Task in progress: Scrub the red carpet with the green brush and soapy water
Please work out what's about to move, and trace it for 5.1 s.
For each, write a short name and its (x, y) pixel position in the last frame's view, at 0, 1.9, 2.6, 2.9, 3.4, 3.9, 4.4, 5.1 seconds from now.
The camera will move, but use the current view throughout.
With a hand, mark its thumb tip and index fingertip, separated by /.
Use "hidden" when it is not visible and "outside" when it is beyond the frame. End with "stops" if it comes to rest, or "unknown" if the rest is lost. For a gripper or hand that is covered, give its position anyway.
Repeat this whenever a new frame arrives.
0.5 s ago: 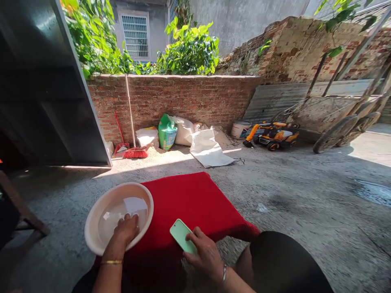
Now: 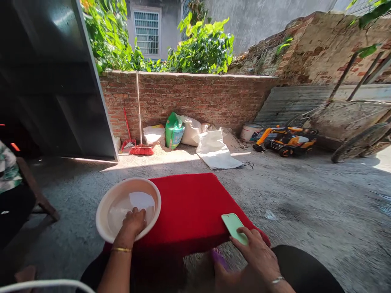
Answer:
green scrub brush: (236, 229) (191, 209) (188, 204) (186, 209) (203, 204) (199, 205) (230, 203) hidden
left hand: (140, 220)/(142, 217) (144, 218)/(147, 214) (144, 217)/(148, 211) (137, 219)/(143, 213) (132, 221)/(134, 212) (132, 223)/(134, 213) (136, 224)/(139, 215) (136, 224)/(140, 214)
right hand: (229, 235)/(229, 234) (187, 208)/(188, 209) (183, 210)/(181, 203) (185, 213)/(181, 205) (200, 209)/(197, 202) (196, 215)/(193, 205) (228, 207)/(225, 204) unknown

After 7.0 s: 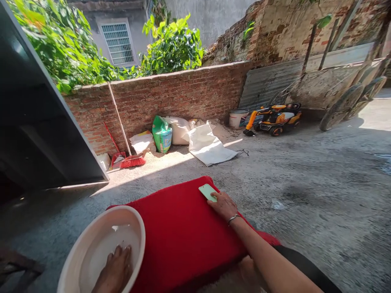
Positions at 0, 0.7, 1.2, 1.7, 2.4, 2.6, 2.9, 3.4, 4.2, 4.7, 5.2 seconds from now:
green scrub brush: (210, 194) (171, 228) (232, 202) (221, 207) (250, 215) (243, 216) (252, 214) (220, 228) (230, 224) (206, 235) (199, 238)
left hand: (124, 267)/(128, 248) (125, 264)/(130, 247) (126, 264)/(131, 248) (125, 261)/(131, 249) (126, 258)/(131, 246) stops
right hand: (209, 200)/(208, 196) (175, 240)/(171, 232) (229, 205)/(231, 206) (219, 214)/(220, 213) (245, 219)/(247, 222) (242, 220)/(243, 222) (246, 219)/(247, 221) (221, 238)/(220, 236) (229, 232)/(229, 232) (209, 247)/(206, 242) (201, 251)/(200, 247)

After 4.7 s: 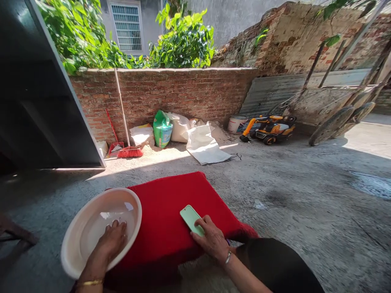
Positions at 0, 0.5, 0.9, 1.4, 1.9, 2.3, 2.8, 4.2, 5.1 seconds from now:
green scrub brush: (193, 221) (187, 224) (206, 217) (202, 222) (176, 231) (189, 222) (160, 223) (178, 212) (177, 210)
left hand: (119, 235)/(124, 227) (122, 233)/(126, 227) (122, 234)/(127, 228) (120, 234)/(126, 229) (124, 233)/(129, 228) (127, 232)/(131, 225) stops
right hand: (195, 231)/(192, 227) (188, 234)/(187, 230) (205, 224)/(206, 223) (202, 231)/(202, 230) (177, 245)/(176, 239) (189, 232)/(190, 231) (158, 234)/(159, 232) (175, 216)/(175, 214) (174, 217)/(174, 211)

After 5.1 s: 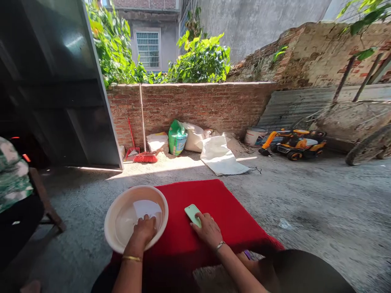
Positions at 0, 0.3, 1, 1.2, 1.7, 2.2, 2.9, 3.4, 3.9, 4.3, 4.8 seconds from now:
green scrub brush: (195, 216) (200, 212) (192, 219) (190, 220) (192, 220) (214, 219) (204, 219) (205, 218) (224, 218) (211, 217) (193, 222)
right hand: (192, 223)/(192, 217) (197, 218)/(196, 214) (191, 227)/(189, 223) (190, 228)/(188, 223) (192, 228)/(190, 224) (209, 226)/(209, 217) (203, 228)/(200, 218) (203, 226)/(200, 216) (220, 222)/(218, 215) (209, 225)/(206, 216) (194, 230)/(190, 221)

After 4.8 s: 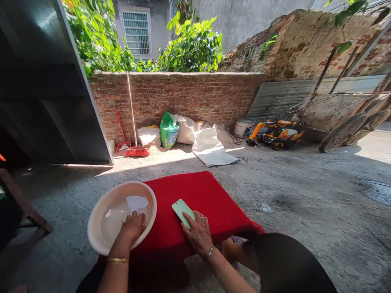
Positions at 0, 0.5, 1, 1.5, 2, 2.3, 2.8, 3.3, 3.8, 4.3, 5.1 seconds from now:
green scrub brush: (184, 213) (202, 208) (217, 206) (190, 214) (188, 216) (202, 210) (181, 220) (205, 209) (205, 209) (183, 224) (169, 214)
right hand: (184, 221)/(181, 212) (200, 215)/(198, 208) (214, 211)/(214, 206) (190, 223)/(187, 214) (187, 223)/(185, 215) (201, 218)/(200, 210) (182, 228)/(179, 219) (203, 215)/(202, 209) (204, 216)/(203, 210) (184, 232)/(181, 222) (168, 223)/(167, 214)

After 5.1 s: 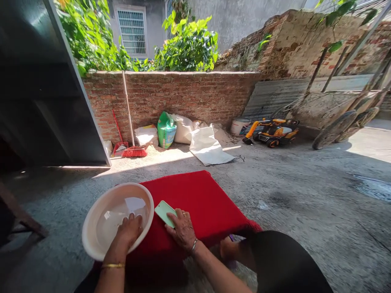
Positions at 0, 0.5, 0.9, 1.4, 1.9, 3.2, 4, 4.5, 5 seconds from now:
green scrub brush: (167, 214) (186, 202) (195, 200) (164, 208) (181, 197) (198, 186) (192, 210) (193, 210) (171, 204)
left hand: (136, 227)/(139, 222) (137, 227)/(140, 222) (136, 228)/(140, 223) (136, 227)/(140, 223) (137, 227)/(141, 222) (135, 229)/(140, 222) (136, 224)/(140, 219) (138, 227)/(142, 223) (145, 226)/(147, 220)
right hand: (166, 223)/(164, 214) (185, 210)/(184, 203) (192, 206)/(193, 200) (163, 216)/(161, 208) (179, 203)/(179, 198) (196, 189)/(197, 186) (190, 217)/(189, 213) (191, 217)/(191, 212) (169, 210)/(169, 207)

